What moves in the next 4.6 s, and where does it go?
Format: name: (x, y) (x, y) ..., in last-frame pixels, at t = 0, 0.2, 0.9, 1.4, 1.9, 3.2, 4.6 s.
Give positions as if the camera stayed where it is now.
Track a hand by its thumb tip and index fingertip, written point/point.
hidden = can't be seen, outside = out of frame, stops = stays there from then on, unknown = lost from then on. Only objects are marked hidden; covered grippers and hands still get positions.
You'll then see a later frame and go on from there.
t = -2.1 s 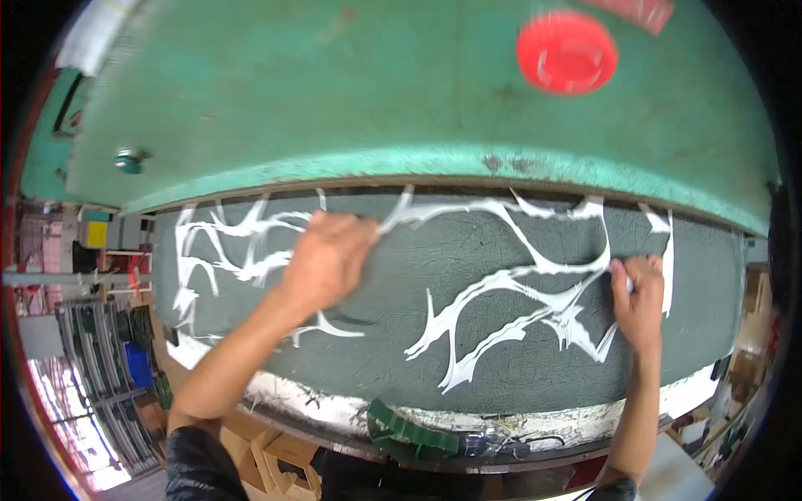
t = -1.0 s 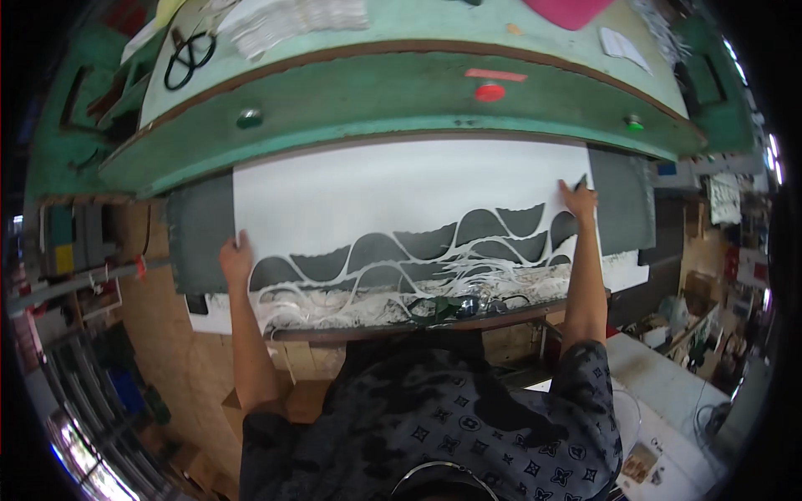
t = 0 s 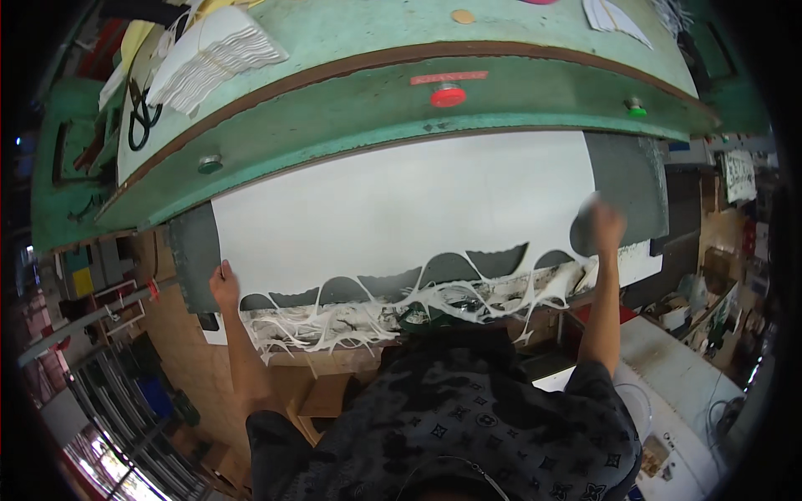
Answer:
large white sheet with cutouts: (407, 213) (426, 218) (424, 218) (428, 212) (418, 206) stops
left hand: (226, 260)/(230, 274) (242, 265)/(244, 275) (251, 262)/(252, 273) (258, 257)/(244, 257) (440, 311)/(446, 294) (272, 296)/(281, 295) (277, 304)/(261, 294)
right hand: (595, 200)/(597, 211) (617, 193)/(616, 204) (615, 196)/(621, 203) (605, 198)/(623, 197) (486, 278)/(487, 257) (500, 301)/(528, 256) (384, 332)/(386, 281)

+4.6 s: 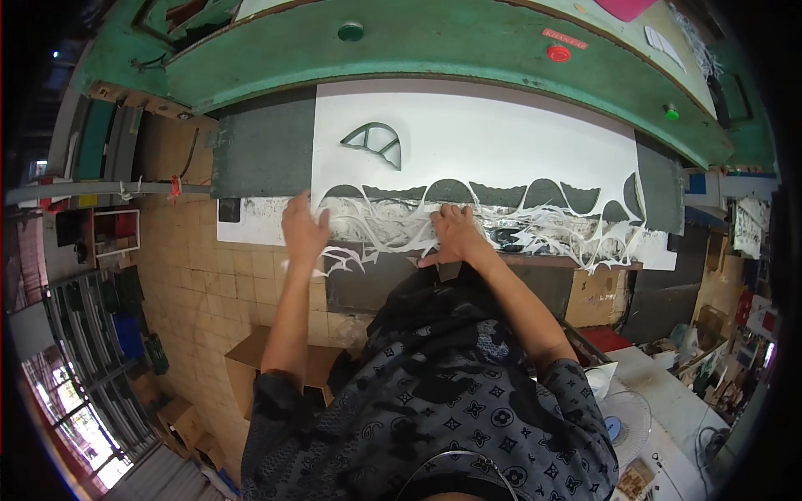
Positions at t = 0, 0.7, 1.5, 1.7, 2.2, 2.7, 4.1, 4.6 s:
green metal cutting die: (375, 143) (375, 143) (349, 173) (347, 174) (346, 170) (343, 159) stops
gray sliding cutting board: (451, 178) (451, 178) (451, 178) (451, 178) (438, 185) (427, 187) (368, 207) (368, 207)
left hand: (324, 208)/(309, 194) (350, 168)/(338, 142) (337, 190)/(325, 172) (337, 191)/(324, 173) (312, 242)/(311, 235) (319, 241)/(316, 226) (317, 227)/(313, 210) (317, 228)/(314, 211)
right hand: (426, 264)/(438, 215) (408, 189)/(424, 157) (375, 190)/(375, 166) (374, 191)/(375, 167) (374, 190)/(379, 160) (324, 147)/(343, 157) (586, 144)/(603, 156) (360, 184)/(388, 206)

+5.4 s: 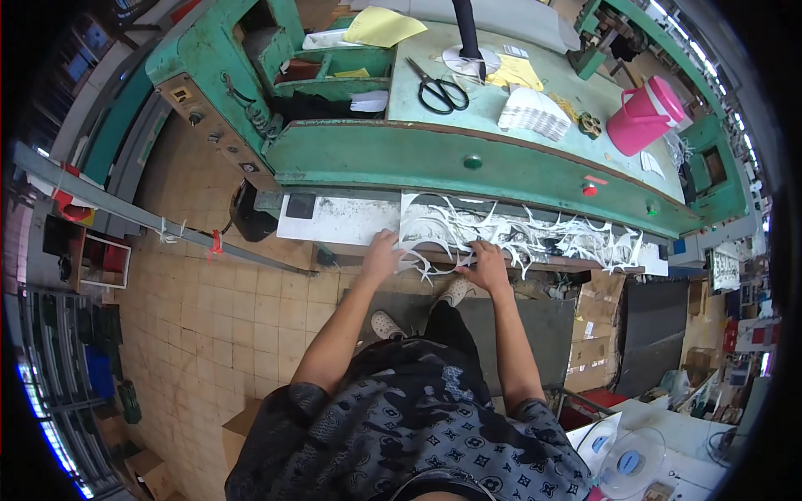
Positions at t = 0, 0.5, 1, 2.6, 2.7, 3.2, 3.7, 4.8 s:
green metal cutting die: (426, 202) (426, 202) (426, 202) (440, 282) (451, 301) (460, 303) (450, 276) (468, 241)
gray sliding cutting board: (476, 225) (483, 225) (479, 234) (460, 262) stops
white crescent cut piece: hidden hidden hidden hidden hidden (418, 289) (437, 260) (408, 186)
left hand: (404, 253)/(402, 237) (415, 244)/(394, 230) (414, 261)/(394, 261) (449, 312)/(441, 278) (451, 327)/(445, 291) (468, 334)/(452, 289) (428, 272)/(433, 267) (457, 263)/(444, 224)
right hand: (459, 268)/(471, 246) (452, 253)/(466, 237) (453, 281)/(465, 265) (439, 310)/(444, 276) (435, 313)/(441, 276) (440, 317)/(446, 296) (449, 283)/(454, 284) (467, 249)/(472, 237)

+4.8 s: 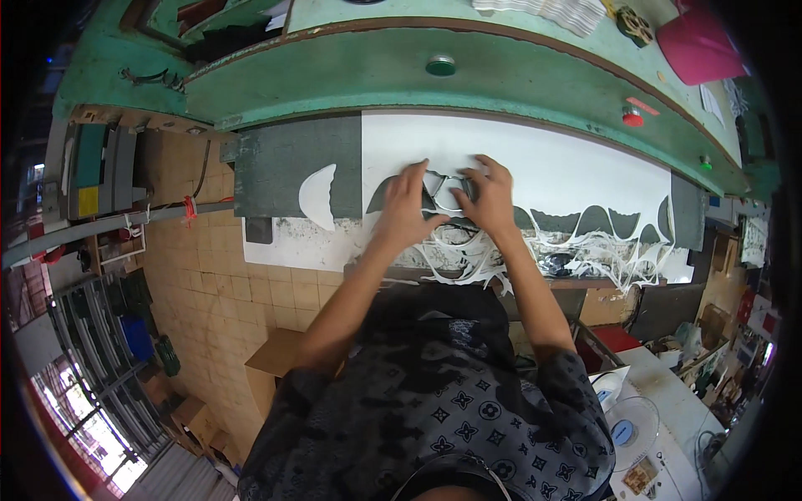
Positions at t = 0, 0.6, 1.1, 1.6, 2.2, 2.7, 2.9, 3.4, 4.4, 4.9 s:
green metal cutting die: (449, 193) (456, 192) (462, 141) (462, 141) (462, 141) (462, 141) (445, 158) (452, 195) (495, 268) (520, 181)
gray sliding cutting board: (470, 203) (470, 203) (474, 182) (480, 167) (479, 166) (477, 184) (476, 202) stops
white crescent cut piece: hidden hidden hidden hidden hidden hidden hidden hidden (466, 264) (331, 176)
left hand: (442, 212)/(421, 161) (450, 217)/(422, 171) (446, 154)/(414, 122) (441, 173)/(421, 175) (420, 215)/(410, 200) (423, 233)/(412, 216) (427, 187)/(413, 150) (426, 190)/(417, 150) (458, 267)/(462, 260) (394, 170)/(371, 140)
right hand: (457, 192)/(464, 176) (464, 220)/(479, 201) (462, 223)/(477, 195) (452, 235)/(460, 202) (477, 226)/(489, 201) (480, 243)/(493, 221) (468, 199)/(468, 158) (461, 228)/(456, 192) (462, 273)/(481, 257) (526, 171)/(539, 165)

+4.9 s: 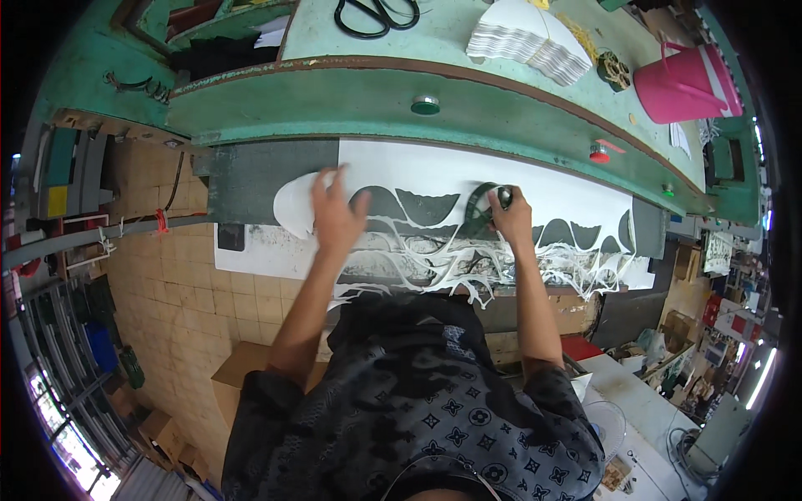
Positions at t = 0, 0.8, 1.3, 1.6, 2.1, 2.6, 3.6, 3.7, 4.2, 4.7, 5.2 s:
green metal cutting die: (485, 209) (487, 203) (487, 198) (490, 202) hidden hidden (473, 215) (467, 260) (469, 305) (461, 356) (563, 335)
gray sliding cutting board: (439, 219) (439, 219) (439, 219) (443, 217) (448, 205) (448, 195) (453, 232) stops
white crescent cut piece: hidden hidden hidden hidden hidden hidden hidden hidden hidden (441, 357) (541, 340)
left hand: (365, 196)/(345, 166) (456, 221)/(446, 208) (455, 214)/(442, 195) (406, 167)/(391, 173) (424, 270)/(414, 255) (423, 255)/(418, 241) (419, 225)/(422, 195) (424, 227)/(424, 199) (442, 331)/(463, 309) (439, 387)/(460, 329) (527, 375)/(534, 309)
right hand: (490, 197)/(503, 192) (495, 224)/(502, 206) (501, 224)/(511, 207) (468, 291)/(468, 264) (477, 276)/(491, 253) (480, 259)/(492, 245) (469, 239)/(459, 216) (468, 272)/(460, 256) (465, 315)/(483, 291) (443, 351)/(445, 316) (527, 351)/(521, 316)

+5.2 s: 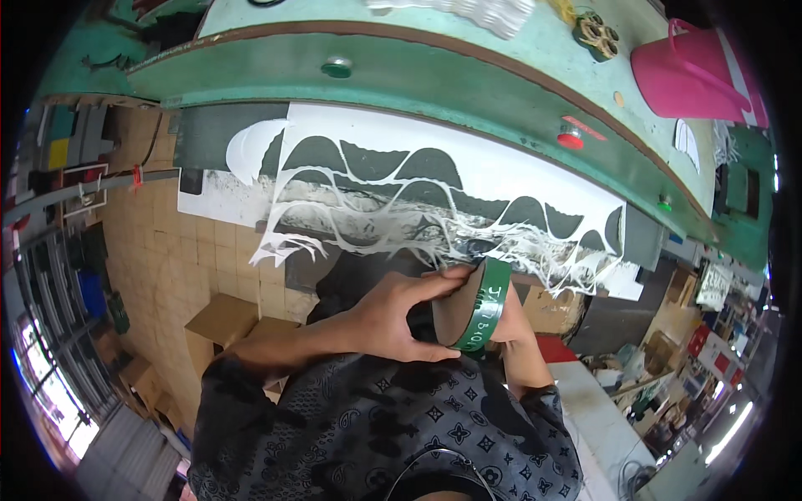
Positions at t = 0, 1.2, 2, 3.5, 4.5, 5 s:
green metal cutting die: (479, 307) (483, 180) (484, 179) hidden (485, 187) (474, 208)
gray sliding cutting board: (420, 194) (420, 194) (420, 194) (445, 176) (432, 195) (432, 195)
white crescent cut piece: (455, 309) (321, 175) stops
left hand: (451, 356)/(466, 276) (381, 169)/(365, 138) (466, 196)/(447, 154) (425, 225)/(422, 204) (439, 207)/(434, 180) (433, 207)/(431, 169)
right hand: (454, 327)/(451, 282) (488, 177)/(483, 170) (475, 201)/(491, 195) (493, 242)/(509, 227) (487, 227)/(494, 199) (466, 244)/(465, 204)

